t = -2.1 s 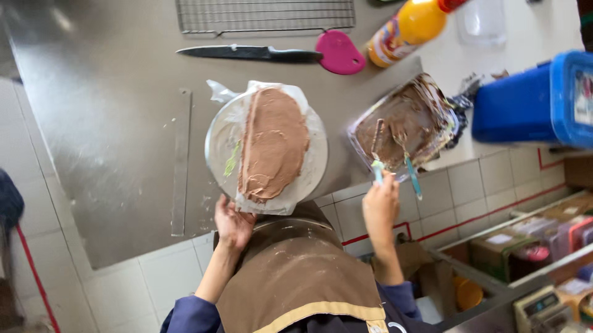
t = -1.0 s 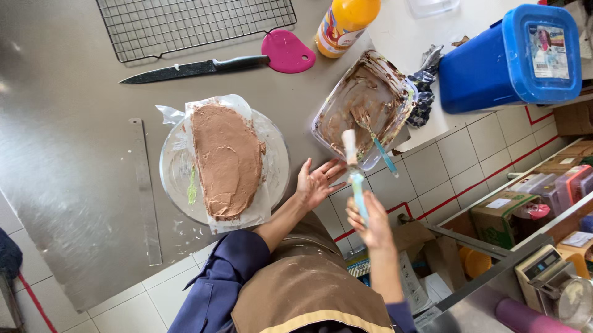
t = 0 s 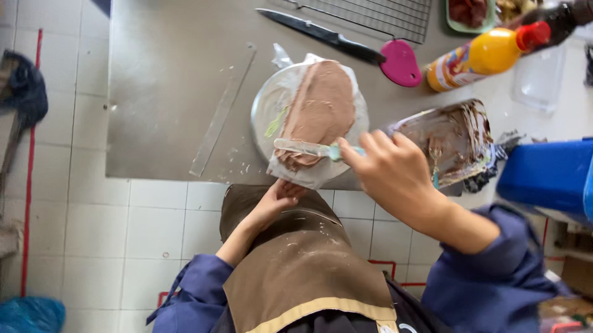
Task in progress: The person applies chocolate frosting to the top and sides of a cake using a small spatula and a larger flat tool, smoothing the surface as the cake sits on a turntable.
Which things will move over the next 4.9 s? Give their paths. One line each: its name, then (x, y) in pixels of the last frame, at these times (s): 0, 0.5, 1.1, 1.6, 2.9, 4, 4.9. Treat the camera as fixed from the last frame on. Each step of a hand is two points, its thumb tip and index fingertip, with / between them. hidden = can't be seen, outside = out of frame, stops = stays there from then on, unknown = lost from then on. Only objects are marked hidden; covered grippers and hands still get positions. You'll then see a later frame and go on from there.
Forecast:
half-round chocolate-frosted cake on white board: (320, 113) (337, 94) (345, 93) (346, 98) (343, 107) (338, 104) (327, 100)
round silver cake turntable: (309, 120) (314, 114) (322, 113) (322, 113) (319, 116) (319, 116) (318, 110)
left hand: (295, 203)/(298, 174) (281, 161)/(283, 140) (285, 148)/(287, 134) (284, 143)/(284, 127) (275, 132)/(274, 112) (271, 111)/(269, 94) (270, 94)/(270, 79)
right hand: (354, 161)/(344, 139) (290, 128)/(291, 121) (294, 126)/(294, 119) (301, 128)/(298, 123) (301, 140)/(306, 137) (310, 148)/(317, 145) (323, 155)/(330, 154)

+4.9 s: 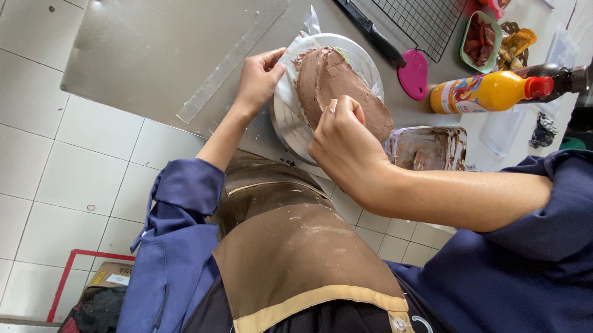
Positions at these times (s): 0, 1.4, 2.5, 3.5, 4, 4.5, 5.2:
small offset spatula with light teal handle: hidden hidden (404, 202) (353, 141) (342, 134) (344, 145) hidden
half-round chocolate-frosted cake on white board: (341, 89) (336, 95) (308, 110) (308, 113) (311, 115) (310, 116) (295, 124)
round silver cake turntable: (326, 98) (323, 100) (328, 109) (330, 118) (328, 122) (324, 123) (275, 125)
left hand: (284, 64)/(287, 48) (287, 48)/(292, 41) (238, 149)/(266, 146) (263, 146)/(253, 134) (254, 129)/(253, 118) (250, 124)/(251, 114) (256, 136)/(269, 129)
right hand: (352, 144)/(363, 144) (371, 168)/(385, 167) (423, 218)/(420, 206) (370, 157)/(372, 140) (360, 148)/(360, 134) (368, 160)/(371, 143) (310, 114)/(316, 116)

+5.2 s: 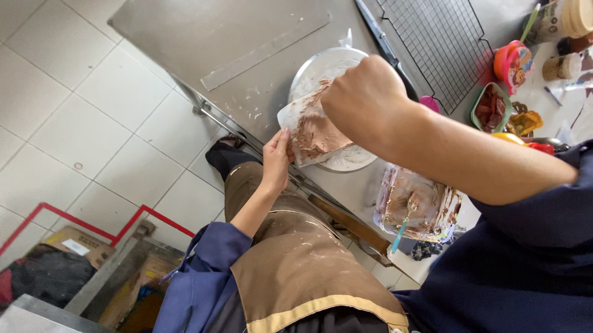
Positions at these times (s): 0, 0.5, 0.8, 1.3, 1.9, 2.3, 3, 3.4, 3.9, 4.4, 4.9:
half-round chocolate-frosted cake on white board: (324, 130) (336, 129) (322, 135) (352, 107) (350, 115) (334, 129) (349, 108) stops
left hand: (285, 131)/(297, 128) (288, 127)/(300, 128) (289, 126)/(301, 126) (289, 123)/(302, 121) (289, 123)/(302, 122) (290, 124)/(302, 121) (290, 123)/(302, 120) stops
right hand: (359, 115)/(365, 118) (352, 103)/(356, 103) (340, 119)/(344, 120) (332, 156)/(334, 151) (337, 132)/(349, 132) (352, 110)/(355, 110) (338, 157)/(347, 156) (334, 156)/(345, 153) (341, 151)/(347, 151) (338, 154)/(347, 154) (339, 161)/(348, 164)

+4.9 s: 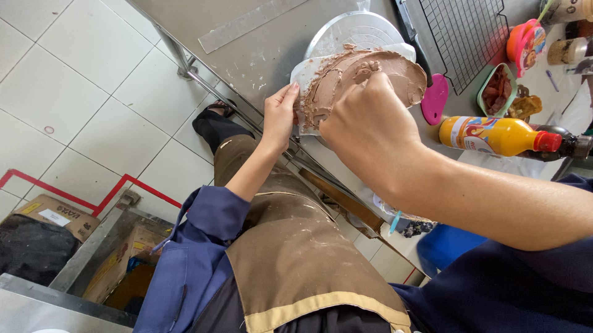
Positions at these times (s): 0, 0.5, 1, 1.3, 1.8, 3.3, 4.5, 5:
small offset spatula with light teal handle: hidden hidden (329, 93) hidden hidden hidden hidden (340, 107)
half-round chocolate-frosted cake on white board: (359, 80) (355, 76) (333, 102) (328, 91) (355, 92) (339, 112) (363, 97) (347, 104)
left hand: (294, 83)/(308, 85) (293, 85)/(307, 84) (293, 86)/(306, 86) (292, 87)/(307, 87) (293, 93)/(307, 92) (292, 110)/(310, 110) (287, 105)/(307, 103) (288, 110)/(310, 112)
right hand: (359, 134)/(370, 138) (361, 116)/(372, 115) (377, 98)/(379, 101) (365, 105)/(371, 110) (408, 65)/(397, 47) (378, 94)/(382, 98) (360, 166)/(372, 168) (393, 103)/(397, 110)

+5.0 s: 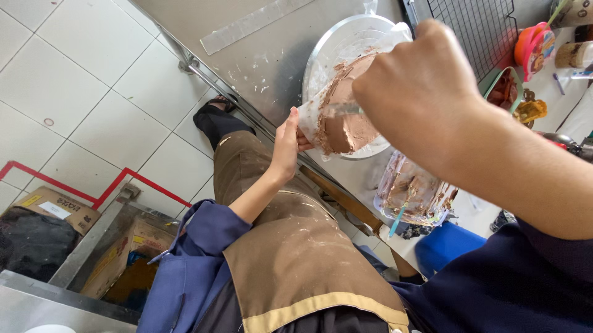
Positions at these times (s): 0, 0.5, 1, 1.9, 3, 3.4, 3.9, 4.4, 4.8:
small offset spatula with light teal handle: (345, 109) (374, 79) (437, 13) (393, 145) hidden hidden hidden (366, 133) (357, 147)
half-round chocolate-frosted cake on white board: (352, 104) (366, 104) (377, 100) (372, 101) (324, 85) (338, 90) (353, 104) (352, 108) (350, 112)
round silver cake turntable: (358, 86) (360, 87) (364, 86) (390, 97) (356, 106) (358, 109) (363, 112) (374, 118) (379, 120)
left hand: (291, 109)/(315, 111) (296, 118)/(319, 128) (304, 127)/(324, 136) (293, 104)/(306, 92) (287, 94)/(297, 86) (285, 94)/(297, 86) (282, 94)/(292, 87) (270, 93)/(290, 88) (267, 97)/(290, 102)
right hand: (399, 106)/(403, 114) (417, 68)/(417, 65) (415, 62)/(427, 50) (419, 167)/(420, 148) (370, 120)/(375, 120) (374, 130)/(384, 130) (415, 170)/(420, 170) (377, 164)/(387, 143) (361, 179)/(373, 161)

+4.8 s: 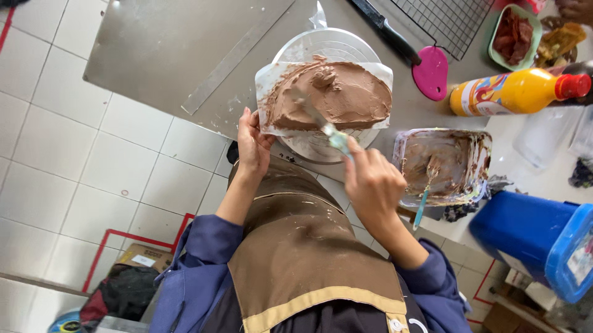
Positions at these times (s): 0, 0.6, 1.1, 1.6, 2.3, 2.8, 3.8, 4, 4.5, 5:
small offset spatula with light teal handle: (328, 129) (357, 117) (367, 151) (347, 153) (340, 163) (335, 158) (366, 139) (333, 166) (342, 156) (357, 150)
half-round chocolate-frosted cake on white board: (329, 95) (330, 111) (322, 123) (322, 128) (321, 129) (319, 131) stops
round silver cake turntable: (326, 96) (327, 107) (321, 115) (322, 120) (320, 123) stops
left hand: (244, 110)/(269, 107) (252, 117)/(273, 112) (242, 115)/(266, 112) (242, 118)/(267, 119) (238, 119)/(260, 117) (236, 116)/(257, 116) (238, 118)/(258, 127) (237, 116)/(263, 122) (239, 114)/(264, 118) (240, 119)/(265, 127)
right hand: (344, 160)/(349, 138) (379, 132)/(378, 119) (384, 175)/(384, 164) (361, 178)/(369, 159) (356, 180)/(357, 165) (351, 177)/(352, 158) (373, 165)/(384, 151) (350, 187)/(357, 170) (353, 184)/(359, 165) (362, 176)/(372, 163)

